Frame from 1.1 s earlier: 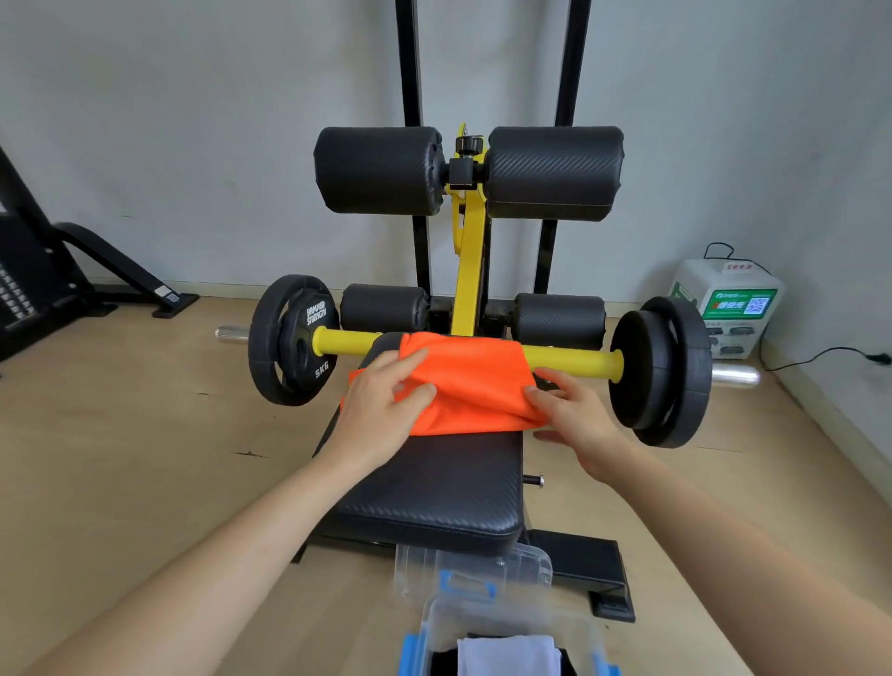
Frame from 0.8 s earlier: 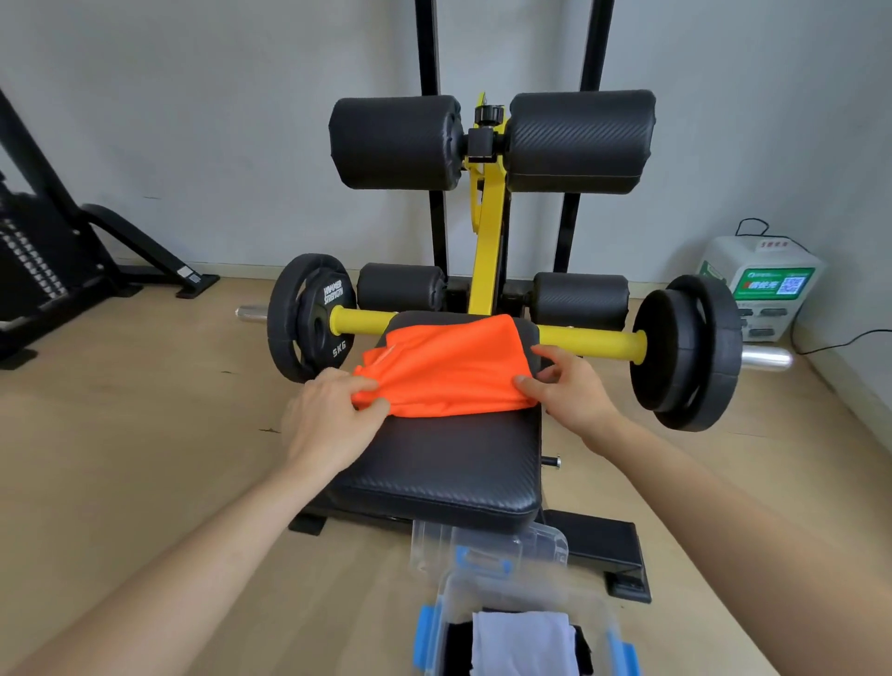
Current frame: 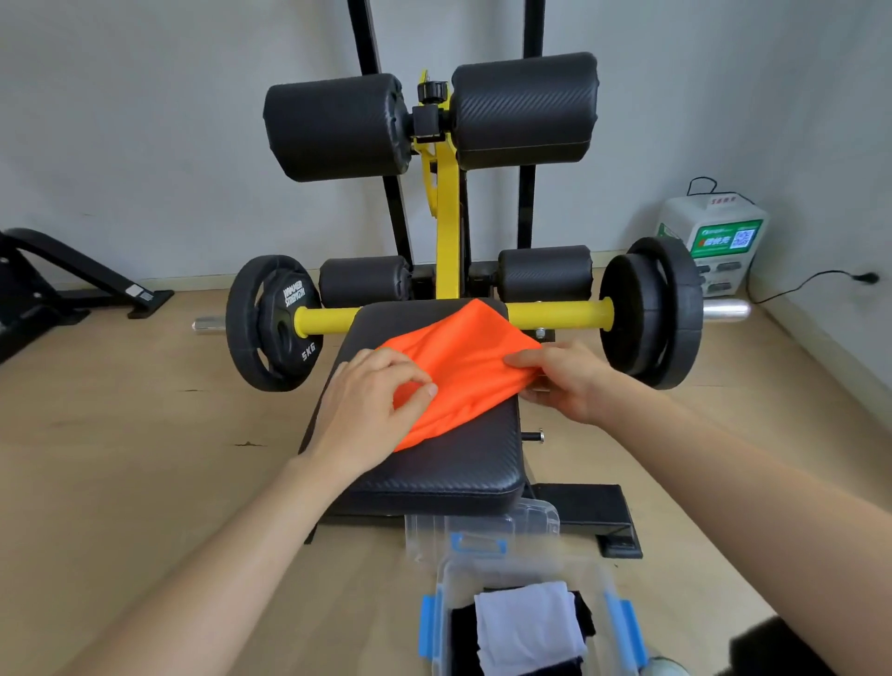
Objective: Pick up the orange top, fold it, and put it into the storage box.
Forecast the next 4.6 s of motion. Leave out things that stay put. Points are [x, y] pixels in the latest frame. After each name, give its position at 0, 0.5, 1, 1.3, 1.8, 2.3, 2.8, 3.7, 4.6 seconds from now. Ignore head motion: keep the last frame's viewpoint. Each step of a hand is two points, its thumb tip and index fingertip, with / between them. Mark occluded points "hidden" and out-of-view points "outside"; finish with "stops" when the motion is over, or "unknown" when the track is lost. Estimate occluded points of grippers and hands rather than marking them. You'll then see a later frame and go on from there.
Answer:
orange top: [449, 371] [458, 357] [416, 394] [392, 406] [387, 415] [400, 409] [408, 412] [435, 467] [563, 653]
left hand: [432, 383]/[429, 385] [457, 422]/[451, 373] [398, 440]/[390, 384] [381, 446]/[349, 354] [374, 454]/[377, 396] [383, 429]/[391, 409] [387, 434]/[394, 437] [416, 467]/[398, 436] [537, 655]/[510, 610]
right hand: [502, 362]/[511, 357] [506, 327]/[502, 319] [441, 368]/[430, 348] [412, 393]/[400, 366] [402, 472]/[386, 413] [468, 403]/[439, 382] [434, 394]/[443, 398] [475, 471]/[457, 409] [593, 653]/[578, 583]

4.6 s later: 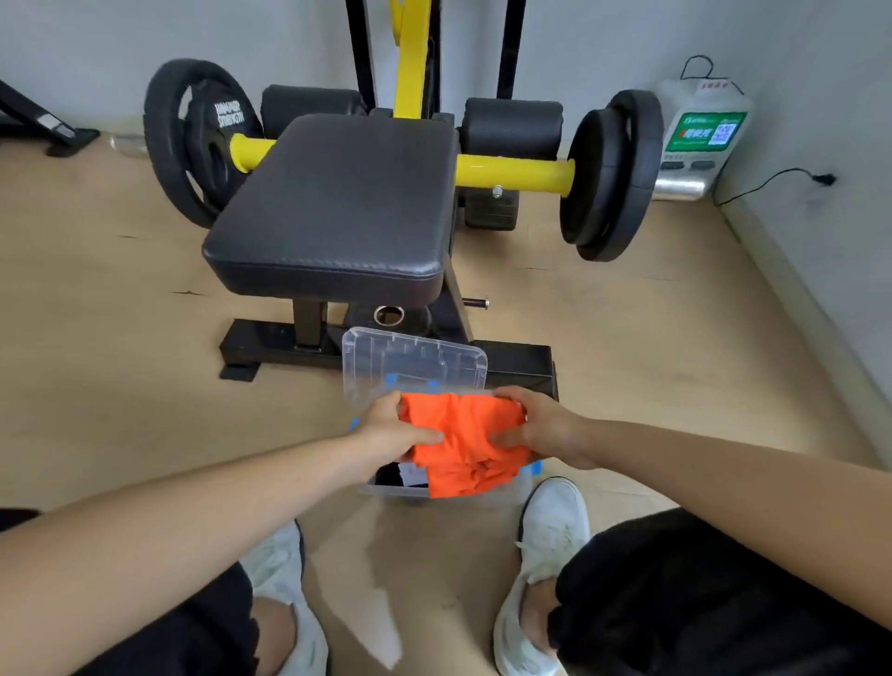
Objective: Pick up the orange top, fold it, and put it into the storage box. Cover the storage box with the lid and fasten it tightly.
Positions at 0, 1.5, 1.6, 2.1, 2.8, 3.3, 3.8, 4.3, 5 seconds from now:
orange top: [464, 440] [420, 441] stops
clear plastic lid with blue handle: [414, 369] [400, 371] [396, 375] [431, 388] [440, 442] stops
left hand: [442, 443]/[424, 413] [447, 480]/[449, 444] [447, 480]/[449, 443] [436, 435]/[442, 411] [435, 503]/[432, 475] [441, 496]/[449, 455] [442, 484]/[445, 450] [377, 442]/[347, 418] [373, 439]/[361, 443]
right hand: [490, 441]/[489, 394] [461, 353]/[461, 359] [456, 363]/[456, 375] [496, 395]/[502, 387] [506, 453]/[512, 418] [514, 449]/[540, 442] [502, 448]/[519, 411] [479, 464]/[494, 414] [486, 456]/[520, 405]

